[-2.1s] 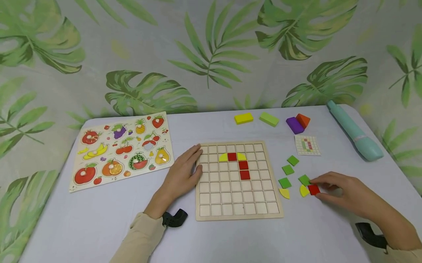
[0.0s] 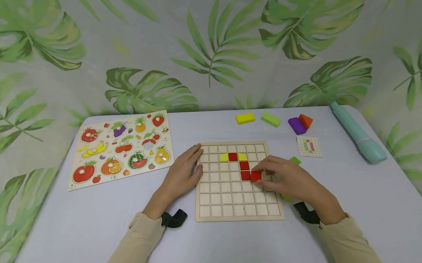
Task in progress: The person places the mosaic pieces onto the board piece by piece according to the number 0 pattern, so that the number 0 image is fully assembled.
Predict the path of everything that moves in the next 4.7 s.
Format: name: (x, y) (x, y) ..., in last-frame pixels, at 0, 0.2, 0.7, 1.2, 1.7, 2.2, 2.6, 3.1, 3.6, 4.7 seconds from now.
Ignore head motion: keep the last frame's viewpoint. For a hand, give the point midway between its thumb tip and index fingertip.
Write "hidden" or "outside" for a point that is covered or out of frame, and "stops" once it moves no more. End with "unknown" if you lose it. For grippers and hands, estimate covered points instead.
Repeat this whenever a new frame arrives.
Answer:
red square tile: (256, 176) (250, 181) (247, 187) stops
right hand: (258, 179) (252, 183) (249, 188) (253, 185) (275, 170) (289, 167) (302, 183) (291, 196) (288, 197) (281, 197)

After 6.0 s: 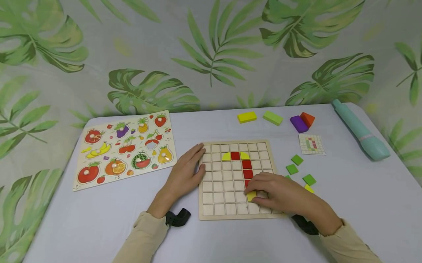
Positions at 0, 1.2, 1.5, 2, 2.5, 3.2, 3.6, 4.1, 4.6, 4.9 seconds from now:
green square tile: (297, 159) (297, 159) (297, 159) (290, 159) (264, 170) (241, 196) stops
right hand: (251, 197) (290, 159) (297, 160) (290, 161) (265, 173) (241, 197) (248, 193) (273, 172) (290, 170) (293, 171)

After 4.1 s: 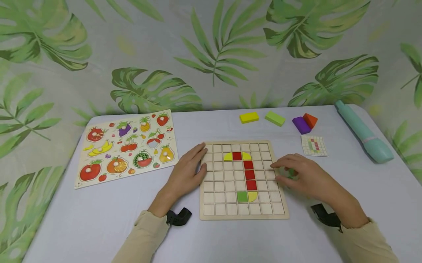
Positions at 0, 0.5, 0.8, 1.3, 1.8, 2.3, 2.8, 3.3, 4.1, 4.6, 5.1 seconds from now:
yellow quarter-circle tile: (310, 192) (310, 192) (310, 192) (310, 192) (310, 192) (304, 191) (299, 189) (267, 187) (232, 195) stops
right hand: (275, 173) (292, 171) (295, 172) (302, 183) (312, 191) (303, 194) (299, 193) (265, 190) (231, 197) (231, 197) (247, 185)

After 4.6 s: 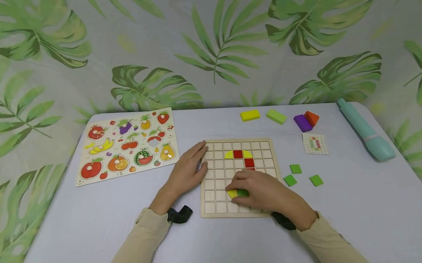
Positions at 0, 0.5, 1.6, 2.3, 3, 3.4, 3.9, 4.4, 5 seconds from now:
green square tile: (295, 169) (295, 169) (296, 169) (279, 164) (247, 172) (235, 180) (232, 186) stops
right hand: (232, 196) (248, 184) (296, 170) (279, 167) (249, 175) (236, 182) (233, 187) (233, 186) (247, 176)

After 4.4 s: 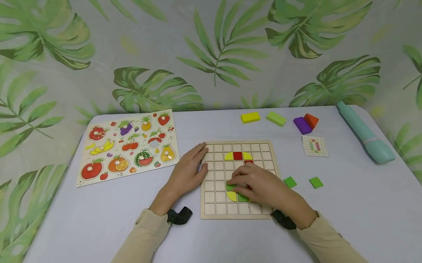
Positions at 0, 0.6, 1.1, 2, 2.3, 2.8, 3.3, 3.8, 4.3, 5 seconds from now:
green square tile: (289, 182) hidden hidden (285, 178) (269, 171) (240, 171) (230, 175) stops
right hand: (233, 187) (247, 178) (280, 176) (284, 180) (270, 173) (241, 173) (232, 178) (257, 171) (298, 177) (314, 184)

